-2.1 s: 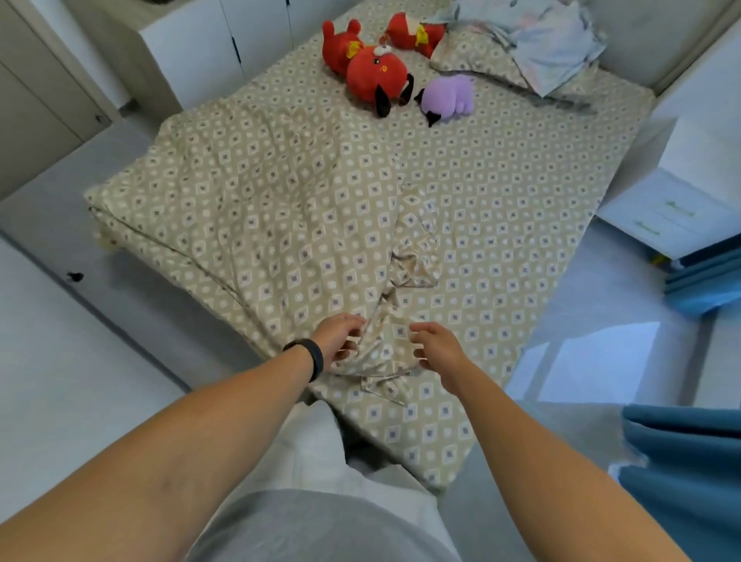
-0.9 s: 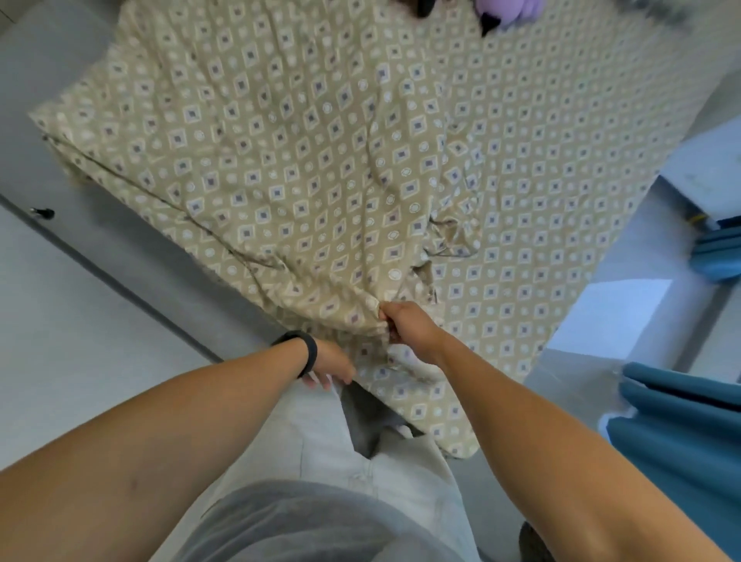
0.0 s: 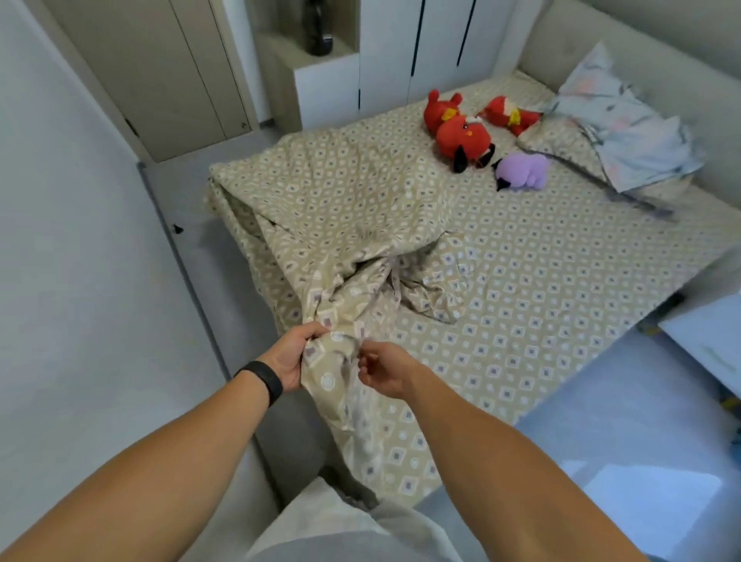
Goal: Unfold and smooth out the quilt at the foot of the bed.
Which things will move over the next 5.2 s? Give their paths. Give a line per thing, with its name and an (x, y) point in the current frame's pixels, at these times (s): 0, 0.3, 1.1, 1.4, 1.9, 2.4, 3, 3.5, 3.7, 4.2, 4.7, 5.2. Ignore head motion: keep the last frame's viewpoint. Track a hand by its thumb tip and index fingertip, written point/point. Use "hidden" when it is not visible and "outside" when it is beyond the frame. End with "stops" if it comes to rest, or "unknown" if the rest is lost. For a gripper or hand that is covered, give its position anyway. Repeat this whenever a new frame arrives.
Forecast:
beige diamond-patterned quilt: (342, 226) (349, 246) (393, 303) (386, 338) (376, 365) (404, 381) (414, 371) (451, 372) (445, 359) (462, 364) (471, 369) (500, 348)
left hand: (333, 332)/(346, 335) (363, 386)/(356, 349) (426, 478)/(429, 449) outside/(406, 520) outside outside outside (574, 519)/(581, 522) outside (552, 553)/(521, 476) (679, 524)/(655, 525) (614, 418)/(630, 422)
right hand: (355, 350)/(355, 354) (352, 421)/(349, 377) (448, 383)/(444, 383) (452, 465)/(462, 461) (437, 502)/(424, 498) outside (504, 417)/(498, 433) (603, 474)/(605, 500) (562, 407)/(535, 428) (632, 490)/(666, 531) (591, 393)/(587, 408) (666, 411)/(680, 437)

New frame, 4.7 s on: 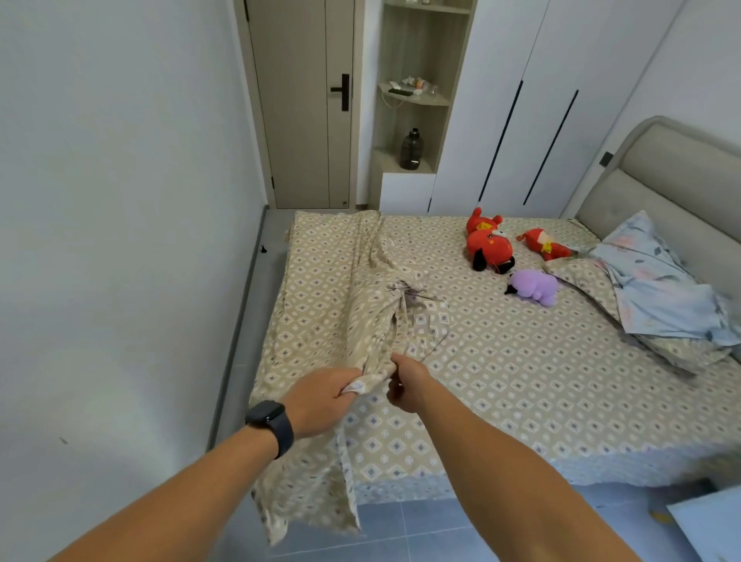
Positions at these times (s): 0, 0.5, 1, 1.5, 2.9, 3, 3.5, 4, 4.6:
beige diamond-patterned quilt: (336, 324) (364, 307) (358, 280) (389, 262) (405, 273) (407, 272) (394, 271) (377, 286) (400, 290)
left hand: (353, 388)/(349, 398) (375, 348)/(378, 347) (383, 316)/(391, 317) (413, 293)/(424, 286) (412, 321)/(413, 319) (406, 334)/(403, 333) (438, 301)/(443, 303) (405, 344)/(404, 331) (450, 320)/(462, 318)
right hand: (390, 354)/(385, 365) (389, 334)/(391, 352) (418, 322)/(415, 323) (432, 278)/(426, 276) (456, 285)/(463, 288) (454, 280)/(463, 282) (458, 287)/(469, 293) (439, 300)/(442, 303) (447, 305)/(450, 317)

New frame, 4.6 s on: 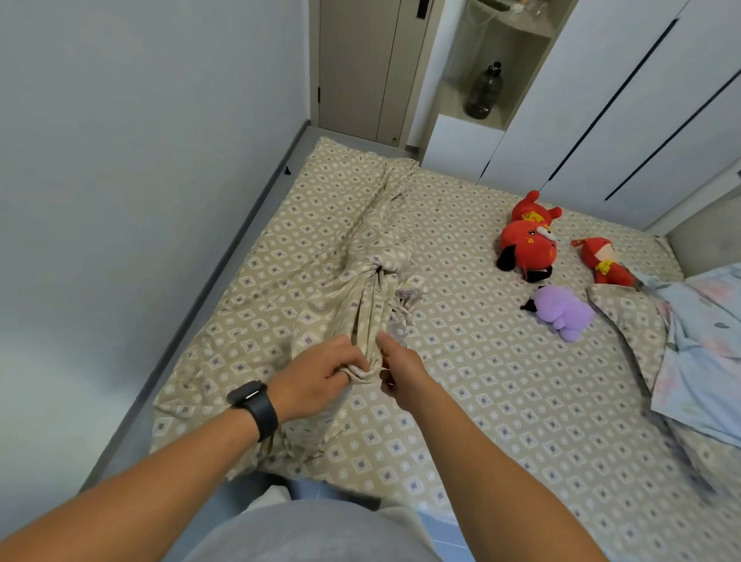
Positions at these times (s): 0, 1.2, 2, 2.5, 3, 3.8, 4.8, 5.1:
beige diamond-patterned quilt: (307, 301) (377, 299) (328, 294) (333, 307) (471, 366) (506, 390) (404, 319) (404, 319)
left hand: (346, 372)/(364, 376) (382, 364)/(392, 349) (406, 353)/(428, 354) (429, 375)/(444, 329) (580, 436)/(582, 424) (610, 459)/(580, 458) (662, 516)/(660, 515) (660, 516)/(658, 511)
right hand: (377, 335)/(374, 354) (478, 317)/(474, 315) (412, 332)/(394, 345) (498, 316)/(503, 327) (584, 404)/(573, 402) outside/(721, 400) outside/(736, 429) (695, 447)/(686, 421)

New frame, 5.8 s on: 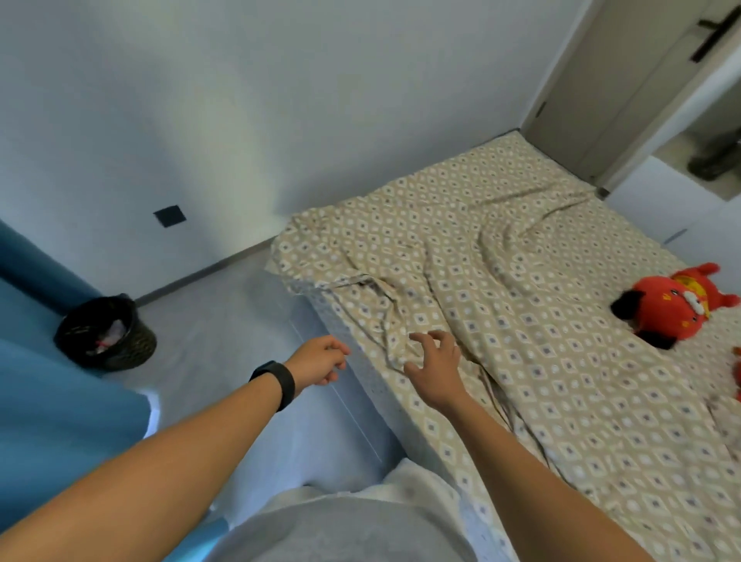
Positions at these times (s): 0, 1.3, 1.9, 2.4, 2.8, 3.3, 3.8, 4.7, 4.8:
beige diamond-patterned quilt: (521, 301) (521, 301) (521, 301) (521, 301) (521, 301) (521, 301) (452, 236) (438, 245) (474, 299)
left hand: (339, 357)/(348, 357) (278, 131)/(283, 136) (372, 114)/(374, 121) (393, 140)/(388, 144) (362, 142)/(356, 146) (370, 162)/(363, 168) (368, 225)/(365, 231) (353, 230)/(347, 234) (355, 220)/(350, 225)
right hand: (409, 363)/(412, 337) (297, 129)/(299, 134) (365, 126)/(369, 125) (367, 120)/(373, 126) (341, 135)/(348, 144) (339, 174)/(344, 181) (362, 262)/(361, 276) (280, 268)/(277, 274) (301, 255)/(298, 262)

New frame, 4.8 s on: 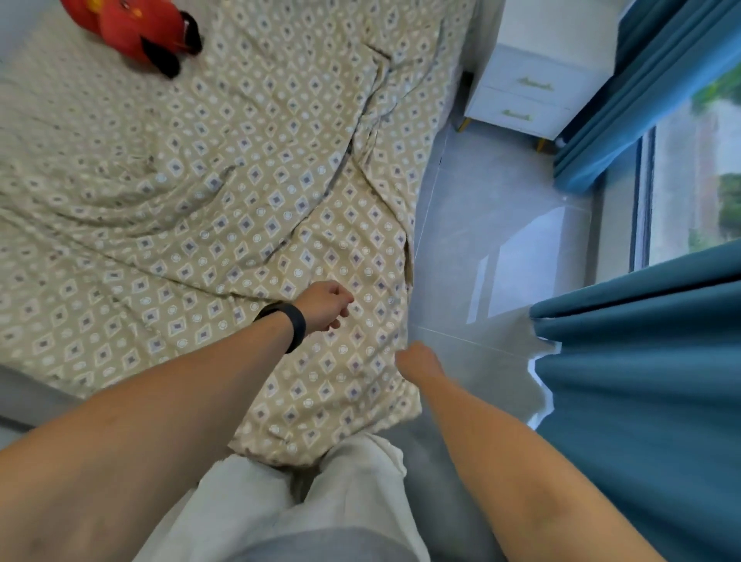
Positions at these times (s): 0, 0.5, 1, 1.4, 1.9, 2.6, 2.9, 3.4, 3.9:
left hand: (345, 294)/(351, 302) (217, 345)/(224, 355) (104, 344)/(114, 355) (0, 334)/(19, 343) outside outside outside outside outside
right hand: (404, 356)/(406, 359) (298, 351)/(305, 356) (139, 342)/(161, 330) (12, 324)/(38, 316) outside outside outside outside outside

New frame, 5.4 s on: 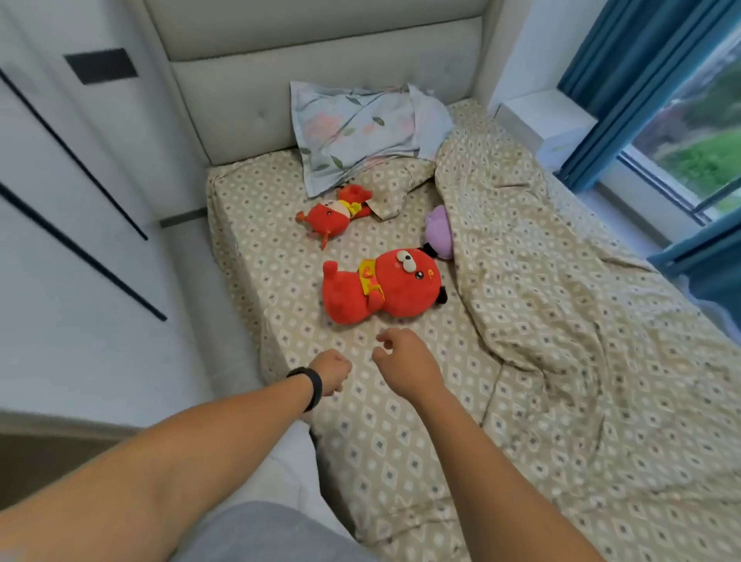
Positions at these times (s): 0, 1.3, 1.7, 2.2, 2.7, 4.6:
beige diamond-patterned quilt: (585, 353) (585, 353) (585, 353) (585, 353) (585, 353) (574, 384)
large red plush dog: (382, 286) (382, 286) (382, 286) (376, 271) (352, 208) (350, 219)
left hand: (345, 367)/(349, 372) (322, 267)/(323, 272) (336, 260)/(336, 251) (345, 252)/(344, 250) (350, 228)/(344, 202) (334, 259)/(328, 235)
right hand: (377, 348)/(377, 338) (367, 276)/(373, 279) (370, 274)/(384, 297) (363, 258)/(365, 261) (358, 204)/(365, 214) (476, 366)/(492, 374)

